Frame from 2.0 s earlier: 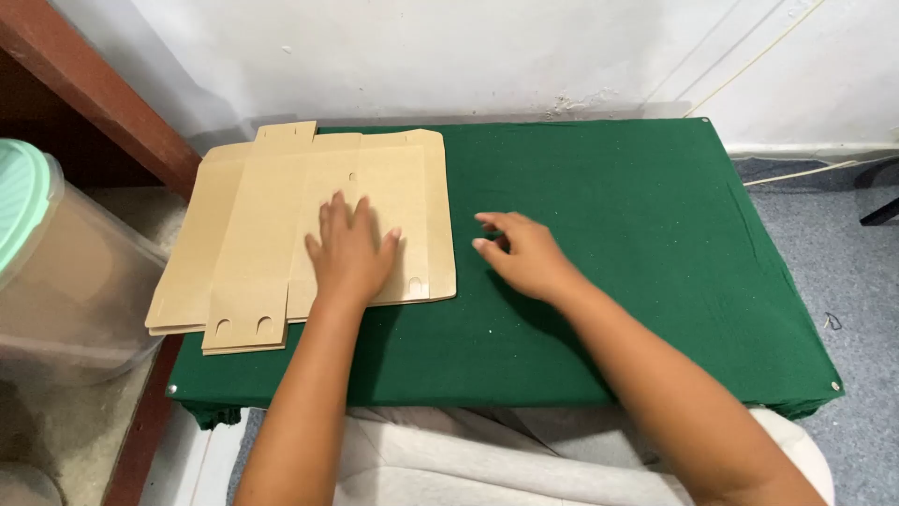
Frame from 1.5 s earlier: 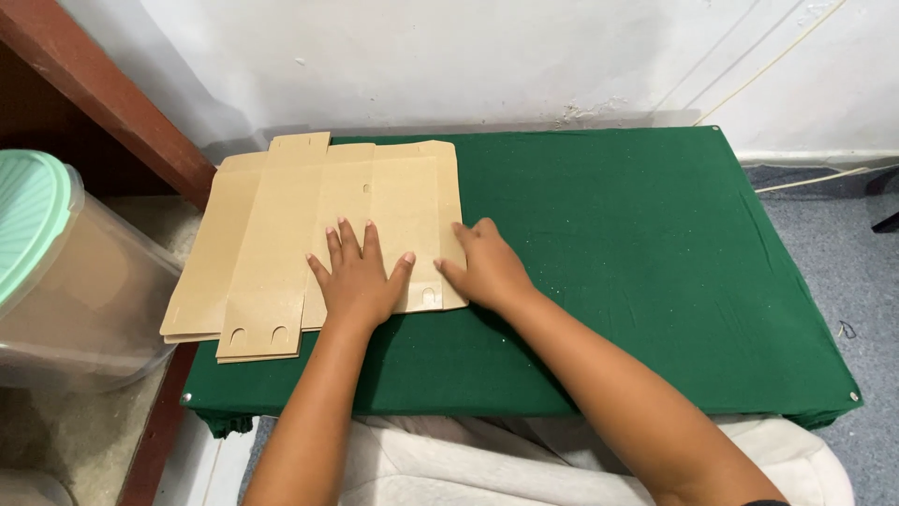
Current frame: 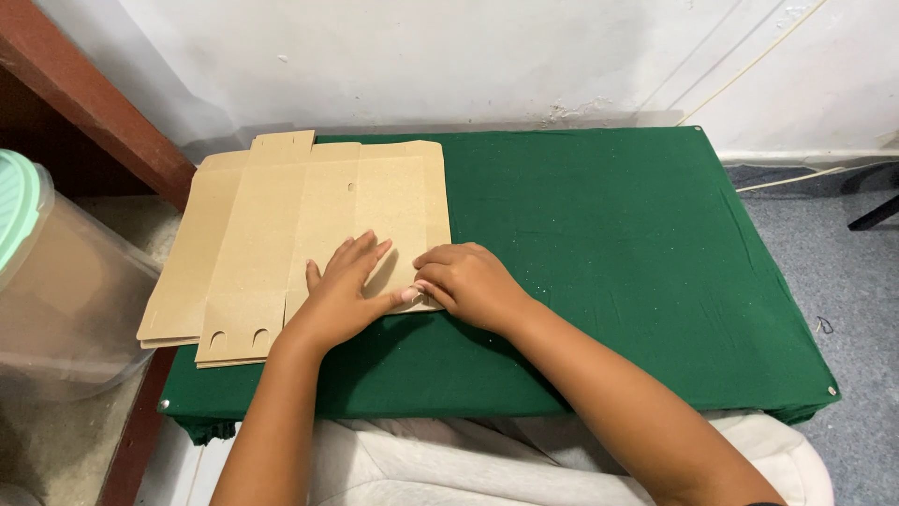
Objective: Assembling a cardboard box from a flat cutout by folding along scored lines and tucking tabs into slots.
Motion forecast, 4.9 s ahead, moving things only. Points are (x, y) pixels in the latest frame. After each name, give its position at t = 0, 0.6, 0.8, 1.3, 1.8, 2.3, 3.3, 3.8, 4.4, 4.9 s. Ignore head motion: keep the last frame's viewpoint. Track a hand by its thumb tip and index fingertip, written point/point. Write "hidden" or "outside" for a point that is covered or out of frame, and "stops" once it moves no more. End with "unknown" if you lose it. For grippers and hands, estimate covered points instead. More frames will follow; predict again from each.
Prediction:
brown cardboard box cutout: (312, 236) (315, 235) (331, 236) (331, 235) (328, 232) (318, 212) (358, 211) (418, 191) (515, 203) (526, 205)
left hand: (413, 294)/(390, 246) (372, 268)/(393, 242) (400, 278)/(421, 255) (480, 339)/(481, 300) (473, 302)/(431, 295) (466, 311)/(451, 258) (439, 276)/(397, 271) (438, 301)/(397, 258) (427, 297)/(404, 294) (397, 234)/(414, 214)
right hand: (418, 284)/(419, 283) (439, 259)/(427, 214) (452, 248)/(440, 219) (458, 243)/(442, 222) (458, 242)/(437, 224) (463, 229)/(441, 204) (493, 219)/(469, 200) (540, 222)/(526, 200) (649, 232)/(640, 204) (653, 215)/(657, 187)

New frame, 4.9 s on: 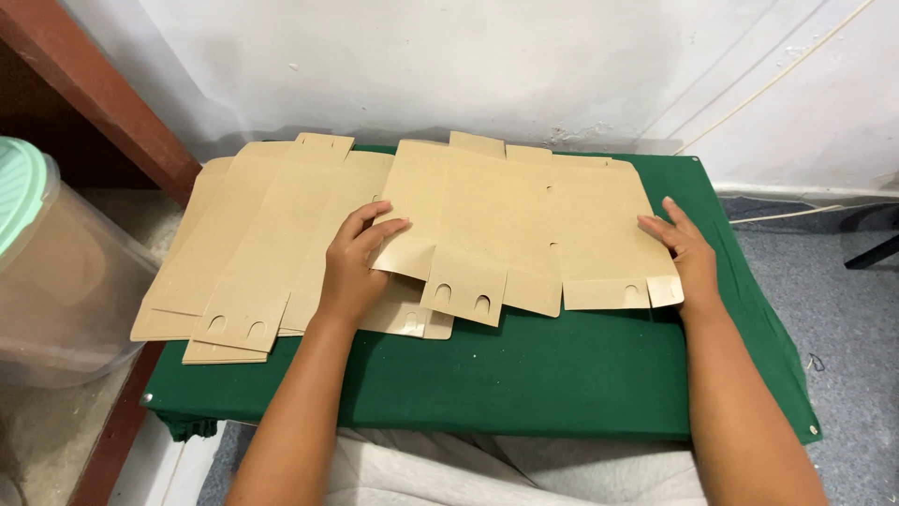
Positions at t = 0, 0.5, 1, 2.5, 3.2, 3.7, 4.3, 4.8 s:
brown cardboard box cutout: (520, 225) (522, 211) (557, 212) (524, 207) (519, 212) (513, 213) (518, 214) (545, 231)
left hand: (389, 246)/(407, 227) (383, 239)/(391, 216) (394, 270)/(426, 233) (450, 243)/(434, 230) (496, 250)/(499, 235) (488, 272)/(478, 232) (446, 261)/(439, 241) (496, 287)/(491, 266)
right hand: (645, 243)/(650, 215) (641, 255)/(654, 220) (680, 225)/(685, 208) (579, 267)/(577, 237) (582, 287)/(582, 248) (622, 260)/(623, 245) (617, 261)/(618, 238) (574, 277)/(565, 258)

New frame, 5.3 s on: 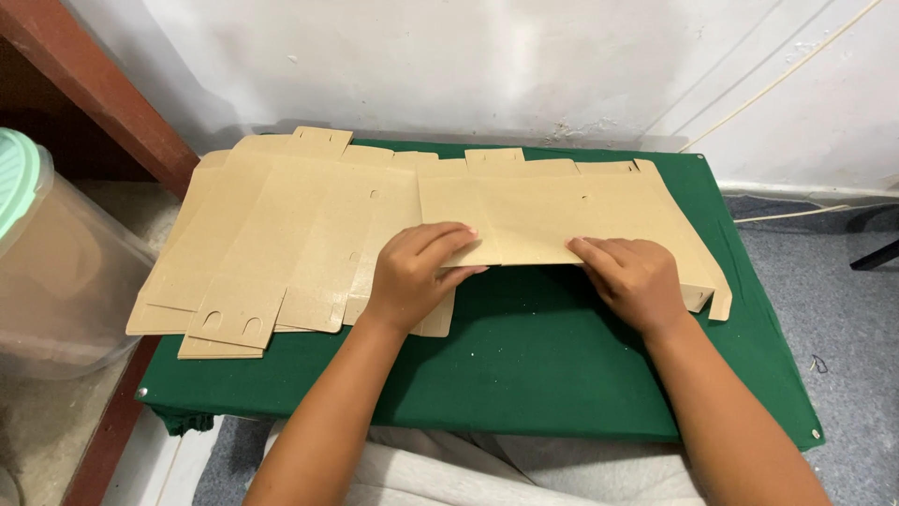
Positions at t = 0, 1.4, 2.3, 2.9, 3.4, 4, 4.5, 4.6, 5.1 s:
brown cardboard box cutout: (555, 218) (522, 157) (627, 144) (584, 207) (528, 237) (547, 233) (592, 245) (589, 245) (573, 247)
left hand: (481, 264)/(475, 236) (398, 198)/(334, 151) (445, 219)/(413, 192) (461, 229)/(457, 210) (402, 229)/(402, 207) (402, 250)/(369, 203) (445, 334)/(430, 270) (447, 334)/(429, 270) (450, 298)/(429, 265)
right hand: (588, 254)/(574, 240) (536, 156)/(532, 155) (696, 155)/(677, 155) (663, 220)/(650, 222) (708, 210)/(683, 211) (702, 220)/(712, 211) (778, 249)/(784, 230) (772, 243)/(790, 231) (752, 245)/(732, 215)

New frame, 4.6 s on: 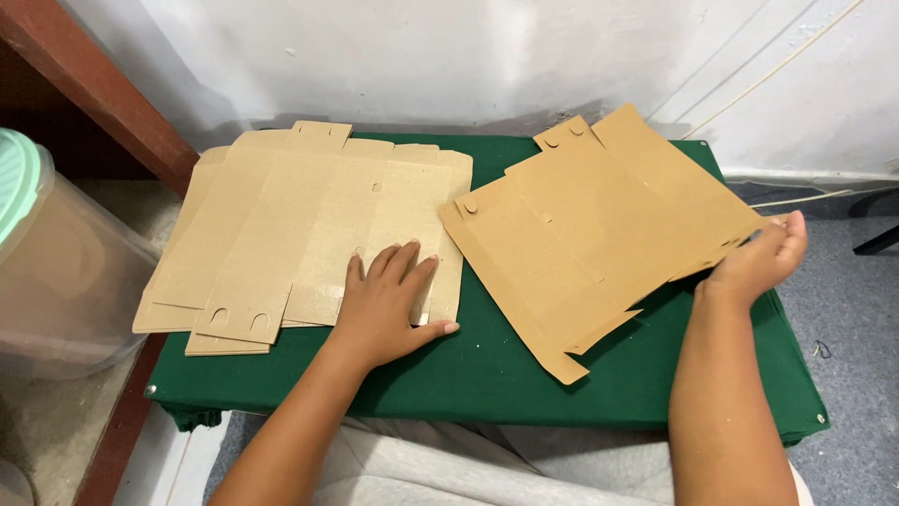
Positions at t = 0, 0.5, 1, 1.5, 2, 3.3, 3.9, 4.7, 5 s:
brown cardboard box cutout: (593, 233) (576, 236) (573, 219) (537, 201) (494, 179) (472, 185) (470, 184) stops
left hand: (453, 325)/(434, 262) (455, 289)/(433, 257) (446, 235)/(439, 194) (412, 200)/(395, 173) (497, 237)/(487, 200) (512, 243)/(512, 234) (508, 240)/(502, 233) (517, 258)/(516, 255) (521, 258)/(519, 255)
right hand: (777, 228)/(794, 215) (757, 230)/(736, 201) (735, 230)/(713, 221) (731, 229)/(718, 220) (650, 215)/(637, 208) (584, 268)/(576, 269) (581, 256)/(565, 252) (570, 237)/(573, 238) (574, 224)/(594, 234)

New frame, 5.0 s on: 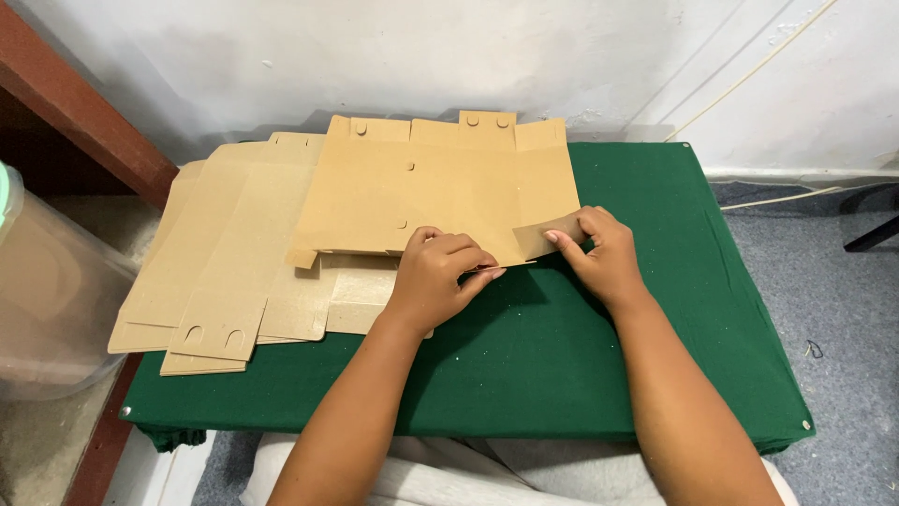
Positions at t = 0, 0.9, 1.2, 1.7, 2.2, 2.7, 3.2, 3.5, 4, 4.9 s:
brown cardboard box cutout: (442, 188) (428, 195) (425, 194) (421, 193) (422, 194) (420, 193) (423, 193) (417, 192) (413, 188) (419, 195)
left hand: (495, 269)/(493, 266) (499, 268)/(495, 265) (497, 266)/(495, 262) (499, 263)/(502, 253) (498, 259)/(501, 252) (491, 252)/(497, 241) (491, 243)/(499, 241) (482, 239)/(490, 236) (490, 240)/(496, 236) (490, 247)/(502, 238)
right hand: (552, 232)/(572, 242) (556, 228)/(558, 219) (542, 234)/(541, 229) (534, 239)/(515, 224) (508, 262)/(507, 256) (515, 255)/(507, 253) (515, 249)/(511, 249) (511, 252)/(507, 252) (508, 255)/(507, 254) (507, 264)/(517, 268)

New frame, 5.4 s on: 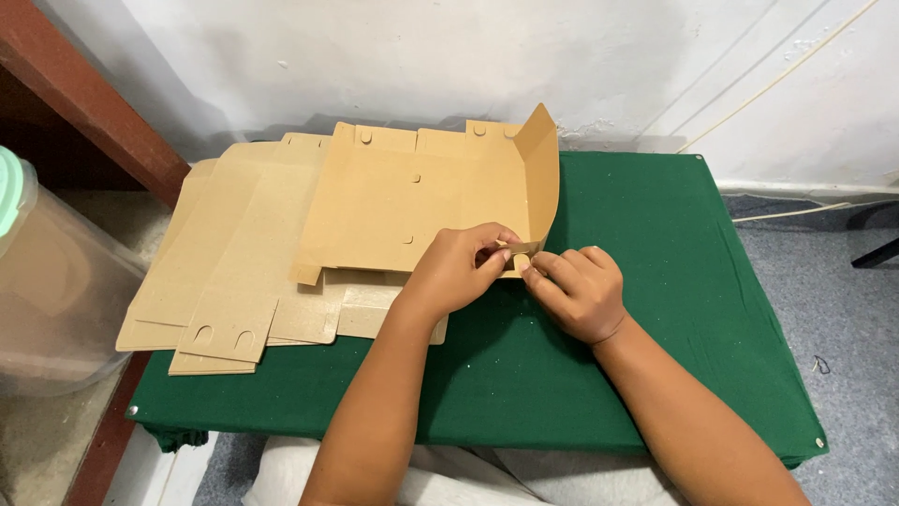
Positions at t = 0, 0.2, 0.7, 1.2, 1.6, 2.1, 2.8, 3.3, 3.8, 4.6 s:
left hand: (503, 255)/(514, 248) (502, 255)/(513, 248) (503, 257)/(514, 249) (500, 258)/(511, 249) (502, 255)/(515, 247) (502, 256)/(518, 247) (523, 265)/(530, 244) (525, 260)/(531, 243) (522, 255)/(525, 243) (513, 237)/(529, 245)
right hand: (525, 264)/(532, 274) (526, 264)/(531, 276) (526, 264)/(527, 270) (521, 263)/(523, 263) (521, 260)/(523, 258) (528, 256)/(528, 257) (538, 257)/(545, 229) (537, 255)/(539, 233) (534, 256)/(540, 236) (546, 250)/(539, 260)

